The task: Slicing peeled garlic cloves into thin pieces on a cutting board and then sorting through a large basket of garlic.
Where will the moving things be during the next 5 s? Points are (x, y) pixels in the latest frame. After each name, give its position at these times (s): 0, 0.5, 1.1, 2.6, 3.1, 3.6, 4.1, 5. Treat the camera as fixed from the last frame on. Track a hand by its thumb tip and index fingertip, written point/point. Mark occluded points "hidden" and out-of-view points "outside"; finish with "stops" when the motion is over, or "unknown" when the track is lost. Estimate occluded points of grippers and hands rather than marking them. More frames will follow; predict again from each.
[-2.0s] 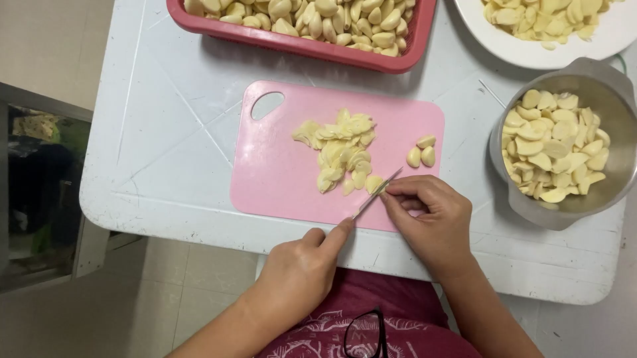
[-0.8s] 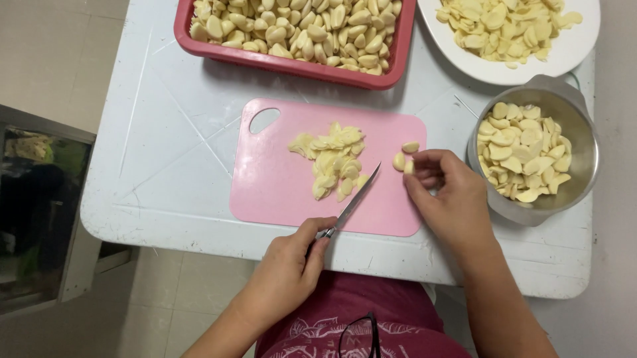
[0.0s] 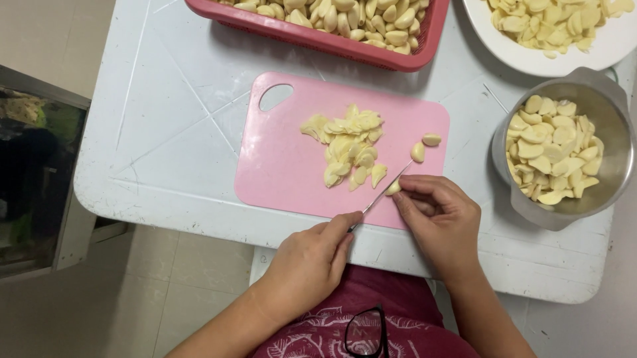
left hand: (349, 239)/(360, 217) (343, 249)/(357, 219) (342, 247)/(356, 219) (340, 252)/(354, 223) (337, 254)/(357, 220) (347, 240)/(366, 210) (338, 250)/(355, 219) (340, 247)/(356, 218)

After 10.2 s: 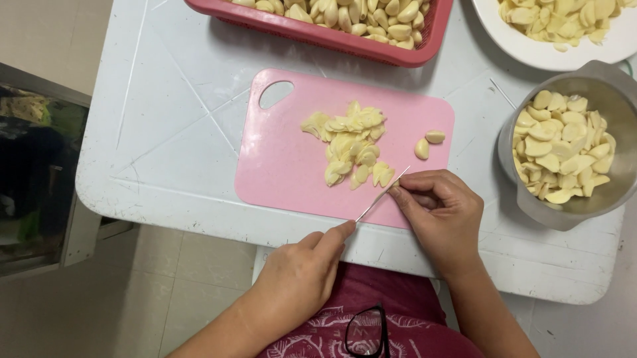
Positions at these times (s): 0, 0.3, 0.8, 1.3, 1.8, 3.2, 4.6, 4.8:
small paring knife: (371, 205) (374, 205) (378, 199) (378, 200) (386, 190) (368, 199) (374, 207) (374, 206)
peeled garlic clove: (422, 149) (422, 149) (422, 149) (422, 149) (422, 149) (417, 166) (398, 183) (398, 182)
left hand: (335, 254)/(350, 223) (337, 254)/(353, 222) (346, 246)/(359, 217) (343, 249)/(358, 218) (346, 243)/(367, 209) (342, 235)/(353, 215) (337, 252)/(354, 222) (338, 251)/(355, 221)
right hand: (392, 188)/(402, 183) (393, 188)/(401, 183) (395, 188)/(401, 183) (395, 186)/(401, 182) (394, 187)/(400, 182) (419, 172)/(417, 158) (397, 188)/(405, 182) (399, 189)/(405, 181)

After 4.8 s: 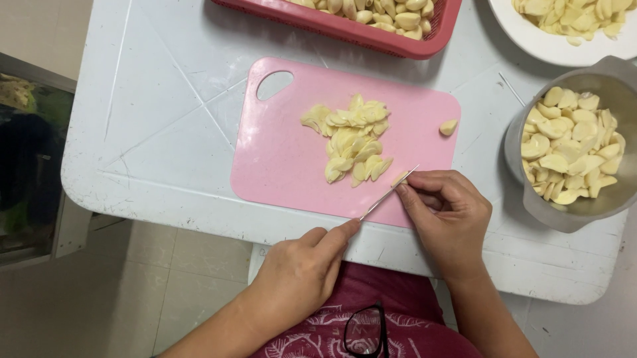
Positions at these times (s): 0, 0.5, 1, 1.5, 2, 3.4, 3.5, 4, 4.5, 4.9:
small paring knife: (376, 204) (383, 193) (379, 201) (382, 199) (388, 191) (381, 201) (383, 200) (387, 194) (395, 184) (381, 192)
left hand: (339, 250)/(356, 220) (349, 238)/(364, 210) (340, 248)/(358, 220) (343, 245)/(360, 215) (352, 238)/(370, 205) (339, 251)/(358, 218) (340, 250)/(361, 217) (348, 242)/(368, 209) (354, 233)/(374, 200) (344, 238)/(362, 209)

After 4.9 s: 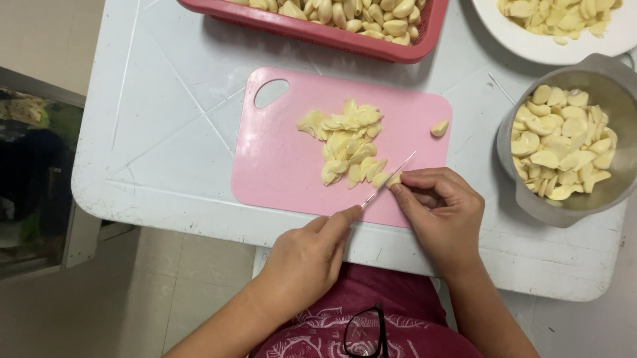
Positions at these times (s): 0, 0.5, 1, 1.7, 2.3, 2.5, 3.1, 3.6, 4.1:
left hand: (341, 237)/(357, 209) (341, 247)/(358, 215) (343, 246)/(359, 215) (354, 236)/(369, 203) (343, 240)/(355, 215) (331, 251)/(349, 220) (332, 255)/(352, 223) (339, 249)/(357, 217) (352, 240)/(368, 207)

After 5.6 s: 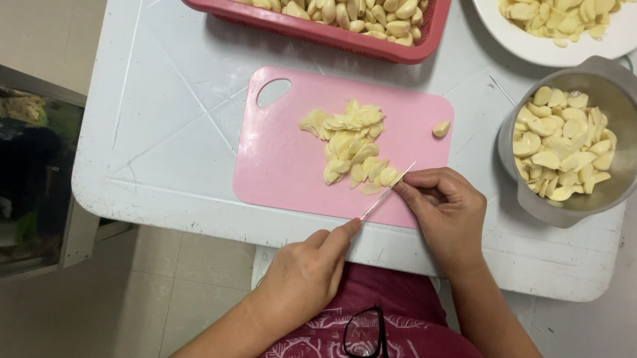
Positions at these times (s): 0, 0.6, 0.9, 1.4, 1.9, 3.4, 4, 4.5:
small paring knife: (377, 202) (386, 192) (390, 187) (375, 200) (358, 199) (374, 199) (380, 207) (382, 204)
peeled garlic clove: (441, 128) (441, 128) (441, 128) (441, 128) (441, 128) (395, 183) (401, 186) (402, 187)
left hand: (338, 252)/(356, 220) (351, 242)/(368, 209) (358, 238)/(372, 203) (339, 248)/(355, 217) (329, 227)/(343, 213) (341, 246)/(354, 216) (340, 255)/(359, 225) (340, 251)/(361, 222)
right hand: (398, 184)/(405, 180) (398, 183)/(405, 179) (400, 182)/(404, 179) (389, 193)/(402, 176) (551, 154)/(574, 132) (395, 191)/(404, 189) (398, 189)/(407, 190) (402, 189)/(408, 190)

